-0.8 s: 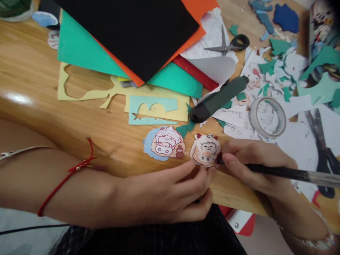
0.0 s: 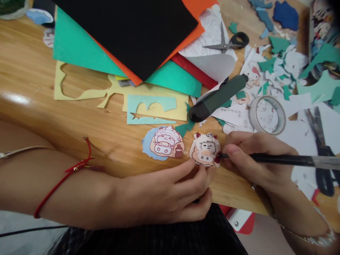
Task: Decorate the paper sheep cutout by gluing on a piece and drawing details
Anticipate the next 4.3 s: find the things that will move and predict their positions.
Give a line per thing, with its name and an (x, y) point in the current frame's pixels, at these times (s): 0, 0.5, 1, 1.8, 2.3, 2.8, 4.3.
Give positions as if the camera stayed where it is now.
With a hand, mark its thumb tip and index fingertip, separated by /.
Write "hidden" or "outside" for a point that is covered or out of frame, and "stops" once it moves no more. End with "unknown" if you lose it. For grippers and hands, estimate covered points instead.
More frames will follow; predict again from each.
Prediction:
black pen: (282, 159) (279, 161) (286, 161) (261, 163) (261, 163) (255, 160) (306, 130)
right hand: (226, 148)/(251, 167) (224, 148)/(245, 166) (236, 144)/(256, 170) (207, 146)/(221, 167) (207, 139)/(223, 167) (204, 142)/(221, 161) (258, 119)/(279, 134)

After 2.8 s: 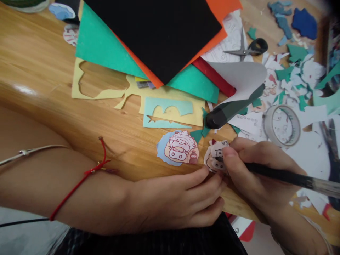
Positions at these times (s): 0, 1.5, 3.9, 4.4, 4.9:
black pen: (282, 175) outside outside hidden hidden
right hand: (221, 150)/(241, 172) (284, 132)/(308, 150) outside outside unknown

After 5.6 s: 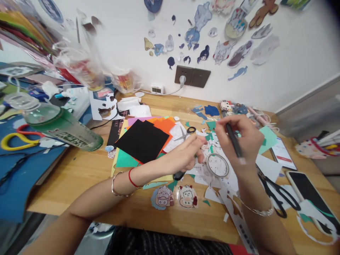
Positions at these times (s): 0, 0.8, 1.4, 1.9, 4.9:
black pen: (234, 142) (215, 138) (216, 134) (206, 155) hidden
printed paper sheep cutout: (165, 197) (165, 197) (165, 197) (165, 197) (202, 135)
left hand: (205, 136)/(207, 145) (188, 121)/(202, 132) (205, 134)/(203, 136) (209, 151)/(200, 154) unknown
right hand: (220, 124)/(219, 124) (198, 136)/(200, 147) (192, 151)/(193, 144) (204, 144)/(202, 152) (214, 141)/(203, 144)

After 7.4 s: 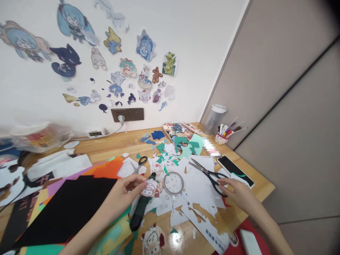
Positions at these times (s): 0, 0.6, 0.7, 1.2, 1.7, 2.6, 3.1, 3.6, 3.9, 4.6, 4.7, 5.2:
printed paper sheep cutout: (151, 188) (164, 184) (163, 180) (140, 161) (136, 160) (134, 162) (143, 162) (127, 156) (137, 165) (139, 160) (136, 159) (119, 171)
thin roll of white tape: (173, 183) (168, 167) (164, 165) (147, 144) (153, 148) (162, 148) (152, 153) (161, 149) (162, 149) (157, 154) (157, 154) (154, 157)
left hand: (150, 182)/(147, 186) (163, 176)/(161, 180) (162, 173)/(159, 176) (136, 152)/(136, 158) (130, 152)/(133, 157) (129, 155)/(129, 160) (135, 157)/(138, 160) (120, 152)/(120, 157) (132, 158)/(133, 162) (133, 158)/(138, 161) (129, 156)/(133, 160) (127, 158)/(131, 163)
right hand: (220, 184)/(216, 183) (174, 176)/(173, 179) (173, 169)/(172, 173) (157, 130)/(155, 139) (155, 132)/(150, 137) (153, 138)/(153, 141) (143, 150)/(142, 150) (151, 142)/(152, 145) (152, 141)/(153, 144) (143, 153)/(143, 158) (145, 151)/(146, 154) (144, 152)/(142, 153)

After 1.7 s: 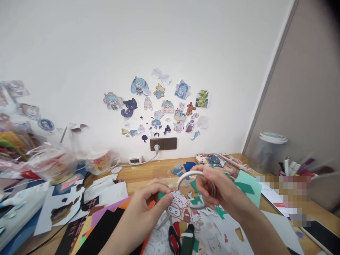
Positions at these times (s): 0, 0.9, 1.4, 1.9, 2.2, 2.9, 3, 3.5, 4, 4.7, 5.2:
printed paper sheep cutout: (178, 205) (174, 208) (189, 214) (168, 198) (178, 214) (184, 208) (178, 205) (162, 221) hidden hidden (157, 215)
thin roll of white tape: (193, 189) (204, 190) (194, 197) (203, 192) (204, 192) (200, 199) (199, 199) (197, 203) (196, 210) (196, 212) (201, 203)
left hand: (173, 194)/(173, 200) (170, 196)/(169, 203) (180, 204)/(182, 208) (162, 192)/(160, 197) (174, 202)/(173, 207) (176, 204)/(182, 209) (171, 199)/(175, 205) (171, 203)/(174, 210) (178, 208)/(185, 201) (172, 205)/(175, 208) (162, 188)/(160, 196)
right hand: (200, 171)/(193, 176) (198, 178)/(195, 180) (188, 194)/(185, 193) (195, 184)/(195, 186) (197, 182)/(195, 184) (189, 199)/(188, 206) (190, 196)/(190, 199) (190, 198)/(185, 197) (187, 198)/(182, 207) (188, 201)/(182, 202) (194, 190)/(191, 192)

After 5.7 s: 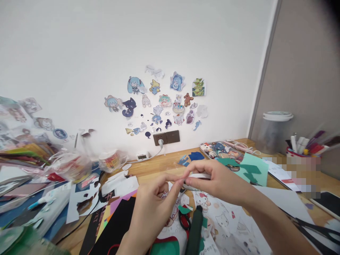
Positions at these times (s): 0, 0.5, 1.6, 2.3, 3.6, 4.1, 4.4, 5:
printed paper sheep cutout: (171, 209) (166, 195) (171, 165) (175, 169) (173, 164) (180, 167) (182, 166) (174, 171)
thin roll of white tape: (199, 180) (195, 175) (189, 181) (192, 180) (211, 198) (211, 198) (211, 198) hidden
left hand: (183, 182)/(182, 185) (159, 169)/(163, 168) (168, 168)/(170, 184) (177, 175)/(176, 187) (175, 170)/(174, 177) (180, 172)/(177, 183) (183, 175)/(183, 181) (179, 177)/(179, 185)
right hand: (186, 178)/(183, 182) (183, 177)/(183, 167) (179, 175)/(177, 177) (181, 174)/(181, 179) (204, 176)/(189, 157) (185, 163)/(184, 149) (186, 165)/(186, 156) (183, 172)/(179, 177)

